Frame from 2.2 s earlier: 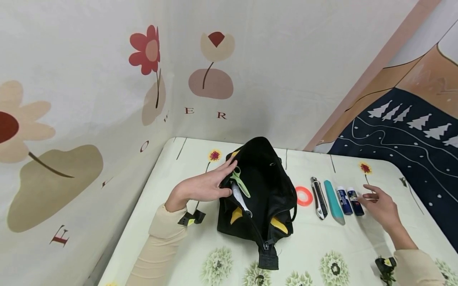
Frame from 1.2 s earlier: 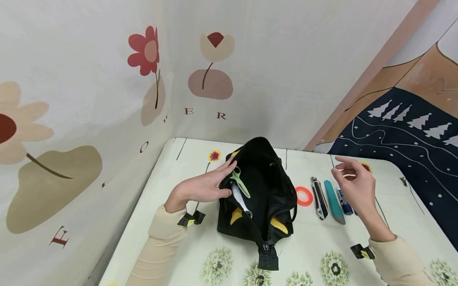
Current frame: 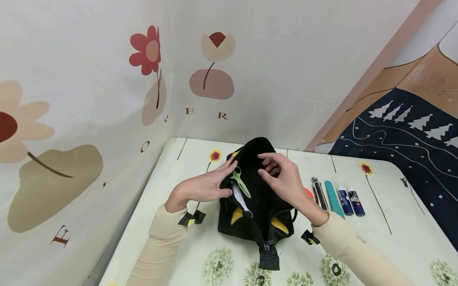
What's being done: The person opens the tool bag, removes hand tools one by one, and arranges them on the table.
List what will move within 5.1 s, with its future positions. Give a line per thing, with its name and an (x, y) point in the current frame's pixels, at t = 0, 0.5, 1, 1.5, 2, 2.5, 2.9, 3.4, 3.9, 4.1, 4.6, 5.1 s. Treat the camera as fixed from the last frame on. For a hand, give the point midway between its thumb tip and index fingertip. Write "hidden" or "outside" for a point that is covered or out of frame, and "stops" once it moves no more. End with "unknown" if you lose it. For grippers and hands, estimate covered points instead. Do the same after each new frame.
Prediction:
light green scissors: (239, 180) (239, 180) (239, 180) (239, 180) (239, 180) (241, 179) (243, 177) (245, 175) (248, 172) (250, 172) (255, 169) (268, 164)
right hand: (253, 164) (242, 173) (239, 178) (239, 183) (238, 185) (241, 185) (242, 184) (244, 182) (247, 181) (248, 181) (253, 181) (266, 176)

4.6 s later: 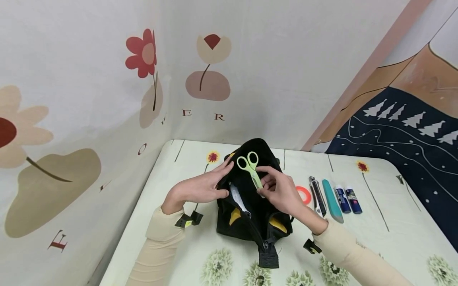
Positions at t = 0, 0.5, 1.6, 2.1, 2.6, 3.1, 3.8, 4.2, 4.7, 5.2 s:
light green scissors: (252, 169) (265, 164) (328, 161) (353, 167) (362, 177) (366, 189) (364, 194) stops
right hand: (251, 181) (263, 176) (324, 172) (350, 179) (361, 187) (366, 196) (363, 203) (364, 203) (368, 189) (348, 169)

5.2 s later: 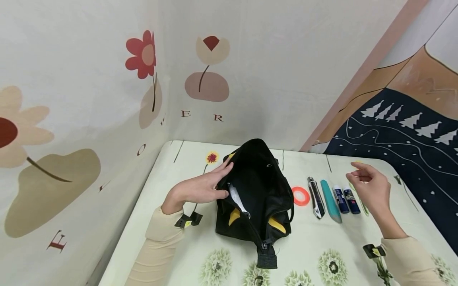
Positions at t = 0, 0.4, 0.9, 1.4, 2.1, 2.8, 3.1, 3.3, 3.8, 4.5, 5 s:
white utility knife: (238, 199) (238, 199) (238, 199) (238, 199) (238, 199) (237, 198) (238, 198) (239, 199) (239, 199) (246, 187) (252, 178)
right hand: (346, 169) (320, 160) (275, 153) (246, 162) (232, 188) (228, 196) (229, 196) (230, 197) (229, 197) (235, 182) (241, 172)

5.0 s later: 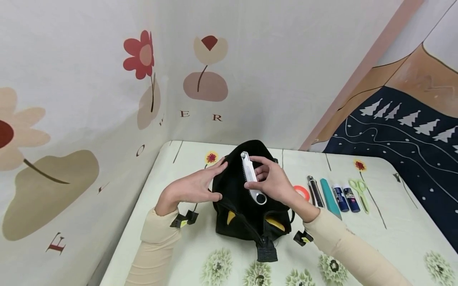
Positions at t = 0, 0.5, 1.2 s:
white utility knife: (252, 178) (278, 167) (322, 169)
right hand: (241, 171) (269, 161) (315, 162)

